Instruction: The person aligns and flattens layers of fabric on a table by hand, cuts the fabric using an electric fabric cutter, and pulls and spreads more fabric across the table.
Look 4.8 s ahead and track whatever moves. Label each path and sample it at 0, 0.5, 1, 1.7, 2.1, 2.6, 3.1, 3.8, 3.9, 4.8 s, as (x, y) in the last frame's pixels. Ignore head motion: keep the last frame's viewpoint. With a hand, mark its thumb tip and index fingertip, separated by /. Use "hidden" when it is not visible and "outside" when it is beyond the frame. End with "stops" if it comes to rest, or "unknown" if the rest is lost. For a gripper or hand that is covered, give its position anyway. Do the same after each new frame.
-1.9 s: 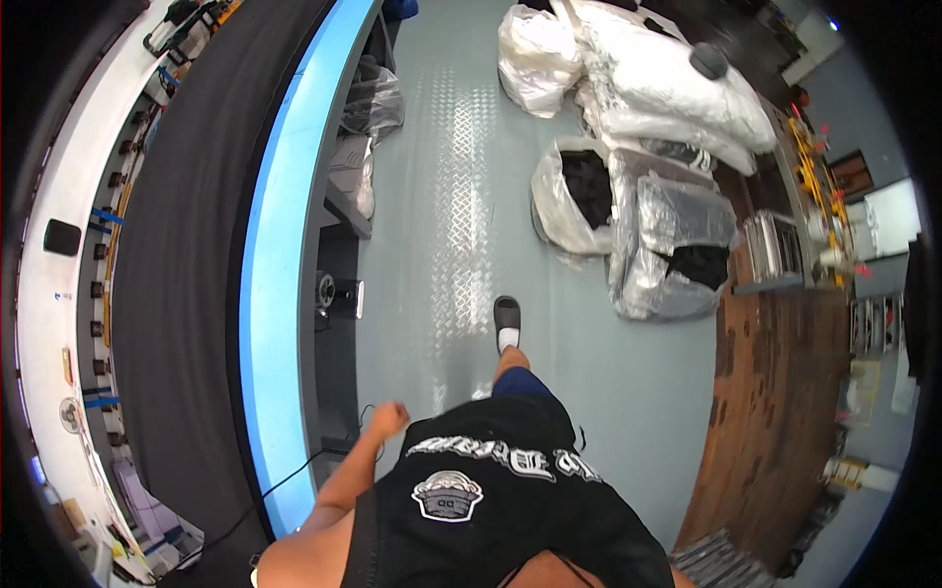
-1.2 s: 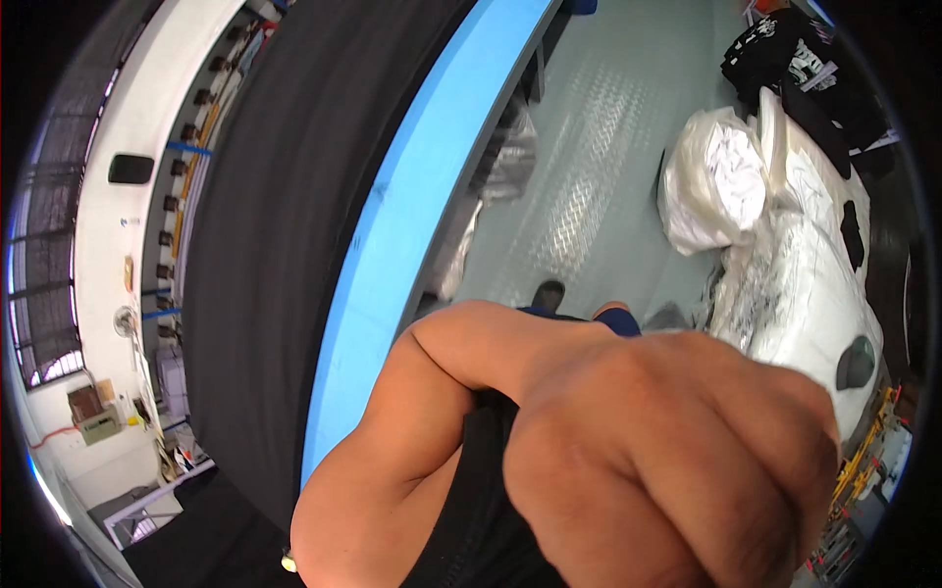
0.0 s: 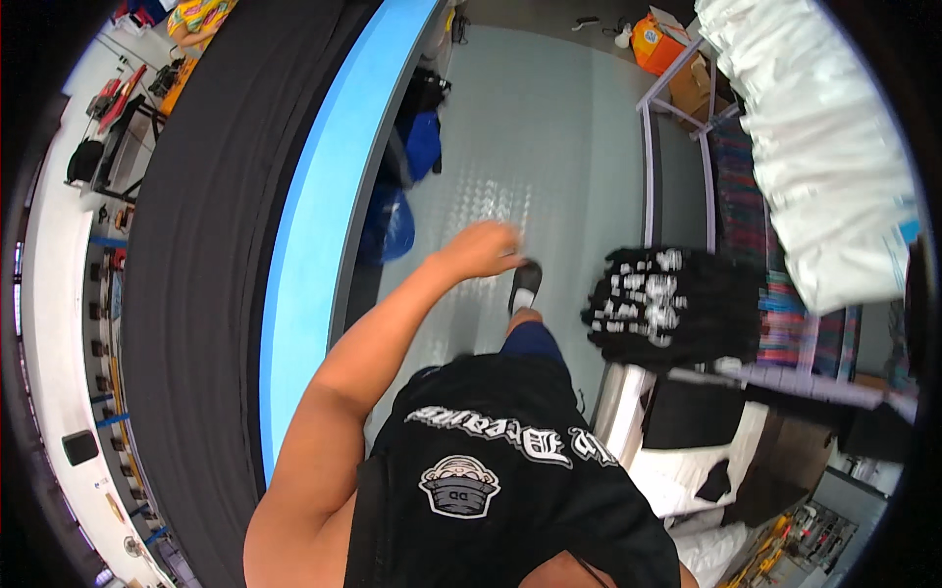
long black fabric sheet: (203, 257) (203, 257) (203, 257) (203, 257) (203, 257) (321, 17) (308, 33) (292, 5) (299, 38) (327, 42)
left hand: (514, 269)/(506, 260) (469, 264)/(469, 273) (447, 29)/(455, 42) (356, 7)/(348, 31) outside/(401, 25) (344, 56)/(332, 56) (318, 55)/(321, 56) (244, 141)/(246, 145) (277, 151)/(279, 155) (298, 179)/(297, 183)
right hand: (599, 381)/(597, 384) (640, 114)/(641, 117) (536, 36)/(536, 36) outside outside outside outside outside outside outside

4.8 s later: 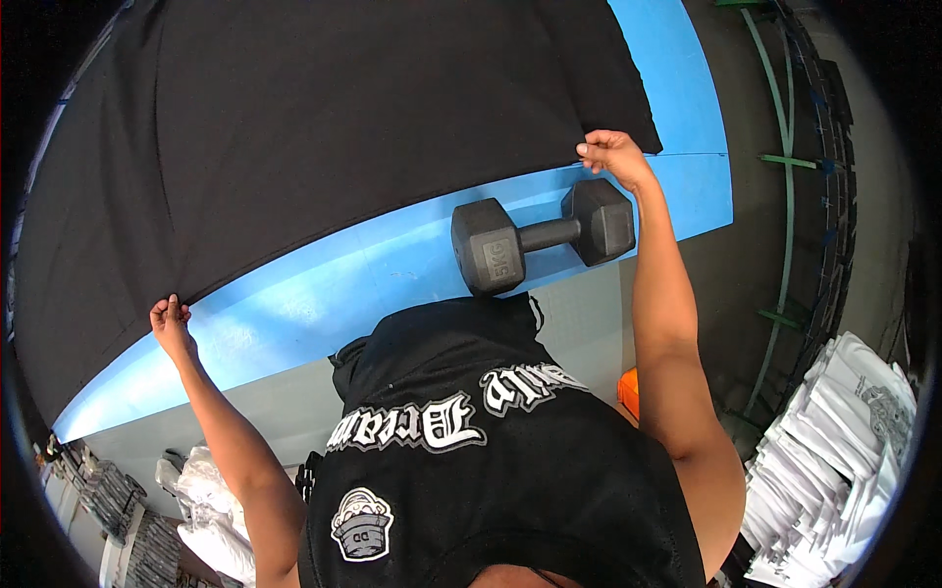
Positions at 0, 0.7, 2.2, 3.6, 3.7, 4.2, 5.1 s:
long black fabric sheet: (339, 118) (339, 122) (324, 139) (280, 181) (274, 184) (293, 152) (293, 152)
left hand: (170, 294)/(167, 300) (169, 297)/(164, 303) (139, 321)/(134, 321) (185, 301)/(179, 308) (185, 302)/(180, 309) (172, 228)/(157, 228) (346, 192)/(317, 158)
right hand: (582, 147)/(585, 146) (576, 146)/(580, 146) (573, 143)/(583, 148) (531, 102)/(547, 71) (510, 103)/(526, 66) (496, 130)/(512, 91) (477, 138)/(495, 94)

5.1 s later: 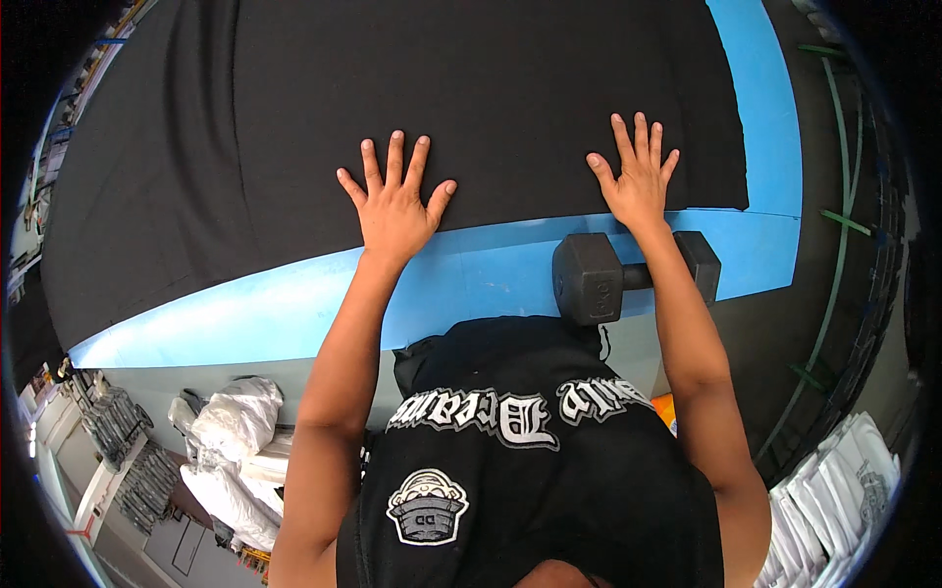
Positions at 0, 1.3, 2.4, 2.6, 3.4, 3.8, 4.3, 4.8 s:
black hex dumbbell: (633, 275) (633, 275) (613, 196) (605, 193) (611, 208) stops
long black fabric sheet: (405, 118) (405, 118) (405, 118) (405, 118) (405, 118) (269, 141) (249, 176) (234, 195)
left hand: (453, 183)/(426, 140) (531, 202)/(543, 148) unknown
right hand: (591, 156)/(616, 116) (586, 139)/(612, 100) (621, 209)/(613, 185) (608, 201)/(589, 176) (444, 240)/(434, 202) (343, 188)/(363, 147) unknown

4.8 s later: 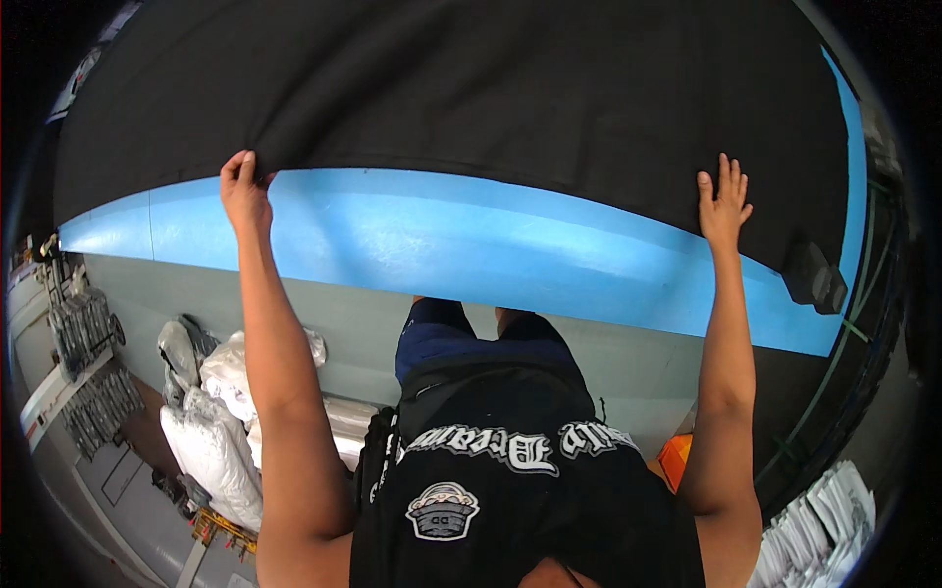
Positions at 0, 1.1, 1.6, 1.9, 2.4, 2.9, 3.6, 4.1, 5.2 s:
long black fabric sheet: (464, 91) (419, 108) (418, 99) (432, 80) (459, 70) (459, 70) (251, 88) (254, 89) (203, 138)
left hand: (246, 152)/(245, 152) (278, 154)/(272, 155) (293, 154)/(289, 155) (286, 155)/(282, 156) (402, 139)/(402, 98) (412, 141)/(408, 99) (214, 172)/(215, 162) (206, 147)/(214, 145) (121, 179)/(121, 173)

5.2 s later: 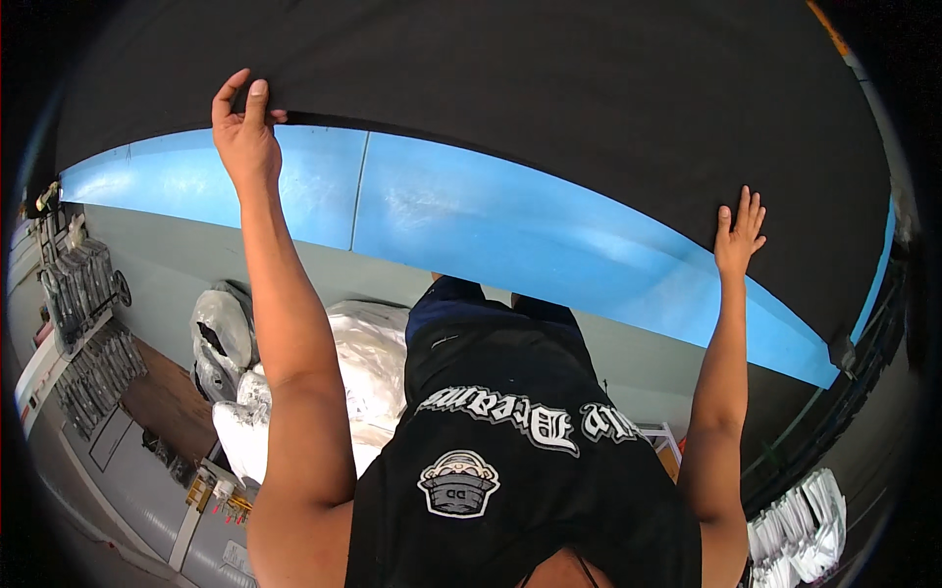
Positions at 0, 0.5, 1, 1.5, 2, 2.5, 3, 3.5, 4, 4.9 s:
long black fabric sheet: (493, 81) (469, 78) (467, 64) (487, 45) (564, 64) (564, 64) (309, 26) (264, 47) (261, 59) (225, 76)
left hand: (259, 79)/(250, 70) (311, 97)/(291, 89) (312, 108)/(299, 98) (319, 121)/(312, 122) (480, 113)/(487, 68) (417, 95)/(416, 67) (225, 117)/(228, 108) (196, 95)/(196, 88) (151, 126)/(152, 119) (165, 129)/(167, 124)
right hand: (722, 204)/(745, 187) (719, 202)/(743, 186) (672, 180)/(708, 163) (556, 137)/(598, 107) (704, 195)/(738, 196) (484, 92)/(535, 60) (475, 86)/(518, 61) (485, 90)/(530, 68) (495, 91)/(538, 68) (464, 95)/(505, 63)

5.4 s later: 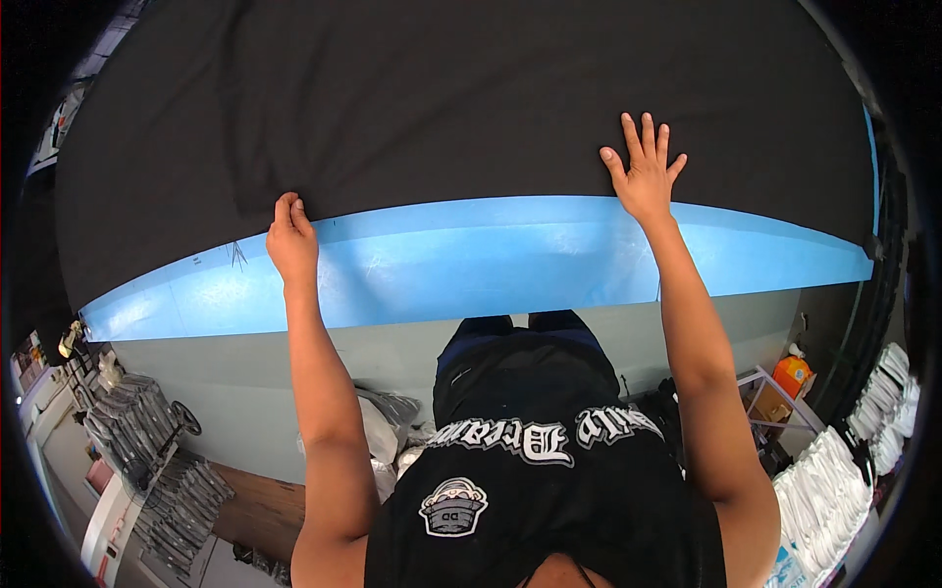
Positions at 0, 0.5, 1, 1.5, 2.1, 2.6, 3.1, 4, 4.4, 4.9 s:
long black fabric sheet: (449, 100) (514, 82) (514, 82) (514, 82) (283, 80) (222, 94) (245, 75) (237, 82) (221, 91) (241, 150)
left hand: (298, 201)/(294, 197) (427, 157)/(408, 116) (448, 199)/(451, 129) (257, 223)/(245, 209) (243, 201)/(247, 199) (149, 229)/(146, 229) (197, 232)/(185, 229) (200, 228)/(200, 225) (191, 235)/(191, 232) (186, 239)/(186, 235)

